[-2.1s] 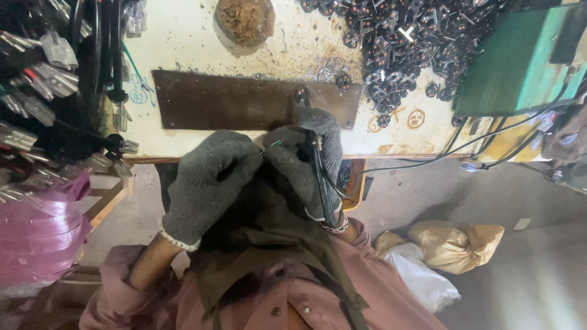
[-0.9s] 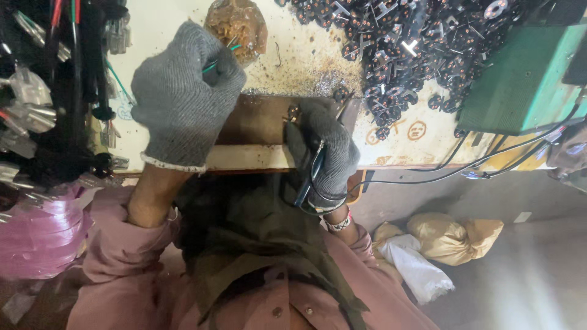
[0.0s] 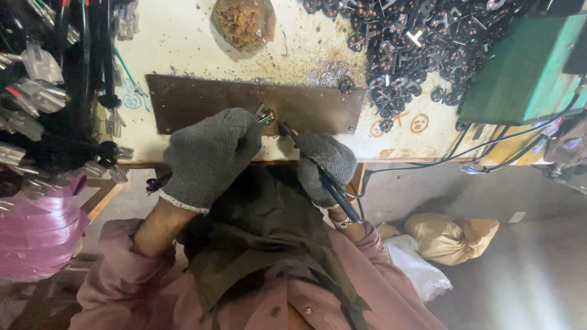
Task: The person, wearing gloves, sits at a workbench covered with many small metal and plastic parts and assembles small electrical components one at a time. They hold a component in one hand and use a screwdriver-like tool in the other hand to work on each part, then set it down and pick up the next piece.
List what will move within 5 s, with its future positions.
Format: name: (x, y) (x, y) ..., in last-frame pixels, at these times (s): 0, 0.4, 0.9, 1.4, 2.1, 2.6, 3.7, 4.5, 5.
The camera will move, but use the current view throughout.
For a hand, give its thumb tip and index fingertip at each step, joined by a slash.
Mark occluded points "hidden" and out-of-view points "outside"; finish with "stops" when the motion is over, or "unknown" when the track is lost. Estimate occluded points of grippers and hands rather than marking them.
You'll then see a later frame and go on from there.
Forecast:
soldering iron with dark blue handle: (323, 172) (320, 171) (322, 171) (325, 170) (316, 173) (316, 169) (321, 164) (319, 168) (359, 176)
left hand: (256, 130)/(248, 129) (260, 135)/(251, 130) (263, 135)/(253, 133) (264, 139)/(255, 132) (271, 130)/(265, 126) (270, 129)/(262, 128) (268, 133)/(268, 121) (267, 135)/(263, 129) (259, 139)/(256, 135)
right hand: (303, 160)/(303, 142) (296, 153)/(300, 142) (303, 159)/(304, 145) (303, 157)/(304, 147) (292, 168)/(299, 150) (296, 161)/(302, 145) (296, 154)/(300, 140) (295, 166)/(299, 147) (327, 159)/(335, 146)

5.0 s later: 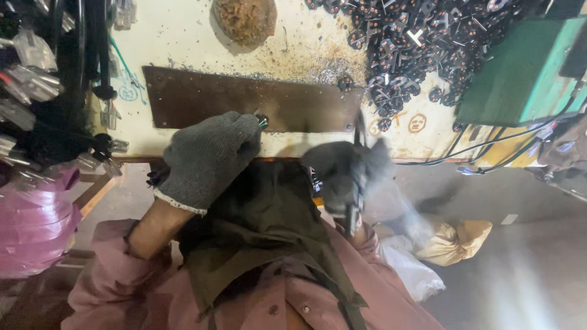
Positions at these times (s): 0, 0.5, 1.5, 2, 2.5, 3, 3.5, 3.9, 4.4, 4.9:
soldering iron with dark blue handle: (357, 174) (310, 139) (324, 158) (321, 151) (328, 150) (335, 150) (305, 153) (309, 150) (305, 149) (309, 148)
black cable with red and green wires: (258, 126) (253, 141) (262, 131) (256, 125) (268, 127) (229, 6) (267, 139) (270, 122) (270, 123) (268, 117)
round black switch part with metal tab: (262, 121) (263, 115) (265, 102) (257, 98) (268, 110) (268, 115) (269, 120) (273, 117) (278, 123) (274, 119)
left hand: (257, 136)/(254, 132) (262, 138)/(257, 133) (261, 143)/(260, 128) (255, 138)/(254, 127) (268, 138)/(266, 131) (215, 29)/(212, 26) (261, 150)/(259, 141) (264, 127)/(261, 120) (259, 133)/(262, 118) (264, 120)/(258, 119)
right hand: (325, 157)/(333, 144) (291, 125)/(306, 114) (282, 147)/(290, 134) (285, 131)/(283, 118) (293, 148)/(292, 131) (305, 127)/(331, 110) (287, 137)/(292, 122) (283, 134)/(292, 118) (271, 134)/(282, 114) (280, 141)/(295, 117)

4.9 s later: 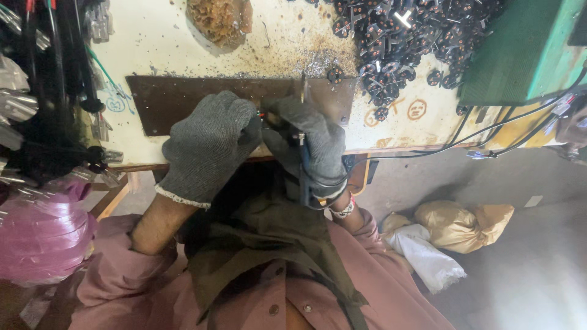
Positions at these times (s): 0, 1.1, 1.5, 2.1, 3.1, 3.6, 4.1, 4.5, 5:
soldering iron with dark blue handle: (303, 143) (312, 167) (310, 169) (309, 167) (373, 129) (324, 129) (319, 141) (334, 148) (299, 149)
black cable with red and green wires: (258, 116) (262, 116) (262, 117) (262, 117) (227, 115) (227, 111) (228, 112) (255, 118) (256, 122)
round black switch part with metal tab: (263, 116) (265, 115) (266, 117) (266, 115) (232, 112) (232, 108) (233, 109) (259, 116) (265, 120)
left hand: (254, 118)/(248, 118) (260, 125)/(254, 121) (260, 129)/(254, 122) (260, 134)/(255, 123) (220, 117)/(220, 120) (221, 115)/(221, 119) (220, 114)/(221, 117) (248, 122)/(245, 122) (247, 136)/(241, 120)
right hand: (273, 139)/(285, 112) (295, 158)/(294, 141) (288, 161)/(292, 144) (292, 150)/(294, 150) (343, 98)/(357, 89) (305, 101)/(310, 85) (299, 117)/(301, 103) (320, 138)/(313, 138) (287, 133)/(283, 121)

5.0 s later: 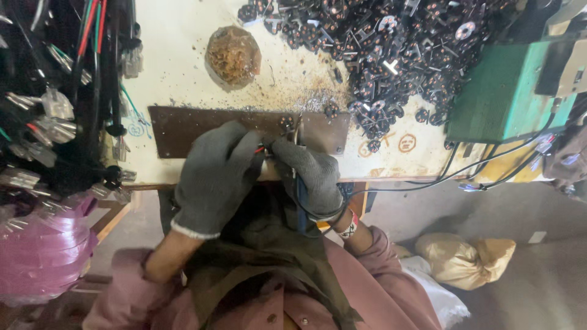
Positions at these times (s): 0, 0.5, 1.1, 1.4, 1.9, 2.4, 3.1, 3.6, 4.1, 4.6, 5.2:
soldering iron with dark blue handle: (297, 176) (341, 170) (329, 173) (320, 197) (325, 182) (332, 184) (320, 189) (311, 182) (320, 184) stops
black cable with red and green wires: hidden hidden hidden (196, 129) (257, 176) (250, 167) (261, 172) (256, 172) (257, 179) (260, 178) (261, 173)
left hand: (250, 162)/(245, 148) (351, 87)/(362, 42) (123, 52)/(85, 20) (215, 134)/(232, 122) (248, 198)/(252, 182) (247, 174)/(248, 166) (249, 191)/(252, 172) (249, 184)/(244, 171) (248, 189)/(248, 182) (251, 191)/(250, 183) (251, 182)/(252, 180)
right hand: (287, 161)/(284, 150) (330, 146)/(334, 134) (317, 146)/(314, 139) (302, 154)/(295, 141) (296, 162)/(288, 151) (310, 164)/(314, 152) (282, 174)/(300, 164) (267, 179)/(281, 162) (276, 179)/(306, 148) (276, 177)/(304, 149) (267, 178)/(282, 158)

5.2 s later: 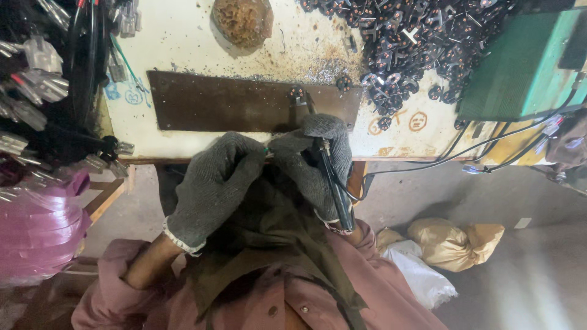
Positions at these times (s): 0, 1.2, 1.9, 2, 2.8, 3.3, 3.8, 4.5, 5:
soldering iron with dark blue handle: (327, 162) (314, 163) (332, 155) (333, 154) (337, 149) (319, 146) (293, 143) (316, 174) (312, 175)
black cable with red and green wires: (267, 149) (271, 157) (264, 158) (268, 151) (215, 96) (260, 110) (236, 128) (217, 145) (217, 146)
round black switch part with metal tab: (297, 95) (297, 95) (297, 95) (297, 95) (297, 95) (288, 105) (269, 113) stops
left hand: (258, 158)/(258, 157) (264, 169)/(262, 162) (260, 160)/(261, 152) (259, 162)/(257, 152) (242, 83)/(238, 89) (257, 106)/(246, 105) (255, 125)/(251, 120) (260, 126)/(254, 126) (267, 132)/(260, 127)
right hand: (272, 155)/(289, 134) (281, 156)/(292, 143) (295, 148)/(318, 128) (300, 141)/(319, 115) (304, 122)/(323, 106) (295, 119)/(306, 112) (260, 131)/(279, 111) (294, 165)/(299, 147) (289, 164)/(296, 151)

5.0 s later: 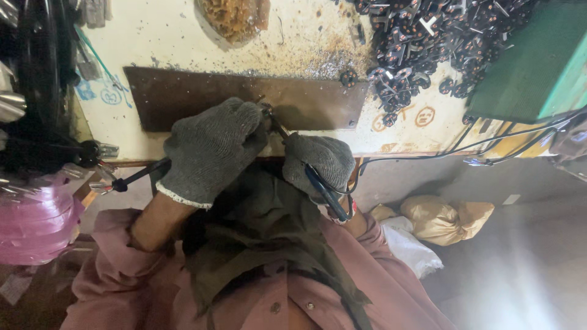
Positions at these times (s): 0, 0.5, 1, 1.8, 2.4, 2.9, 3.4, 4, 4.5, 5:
soldering iron with dark blue handle: (311, 171) (309, 166) (313, 165) (307, 168) (331, 162) (354, 180) (316, 141) (306, 150) (300, 152) (309, 158)
black cable with red and green wires: (209, 143) (207, 140) (209, 139) (207, 140) (207, 139) (187, 146) (207, 142) (224, 128) (252, 117) (255, 127)
round black switch part with metal tab: (265, 109) (265, 109) (265, 109) (265, 109) (265, 108) (248, 116) (263, 114) (246, 115) (261, 110) (268, 119)
left hand: (263, 127)/(255, 122) (261, 123)/(252, 122) (259, 122)/(251, 121) (261, 128)/(253, 122) (258, 124)/(255, 117) (240, 119)/(235, 127) (258, 130)/(251, 126) (245, 121)/(239, 124) (254, 128)/(244, 116) (243, 137)/(249, 125)
right hand: (286, 159)/(294, 147) (289, 151)/(295, 140) (289, 152)/(293, 140) (283, 156)/(292, 146) (305, 141)/(310, 132) (318, 137)/(332, 124) (289, 118)/(301, 101) (269, 137)/(281, 105) (261, 145)/(286, 114) (263, 147)/(273, 135)

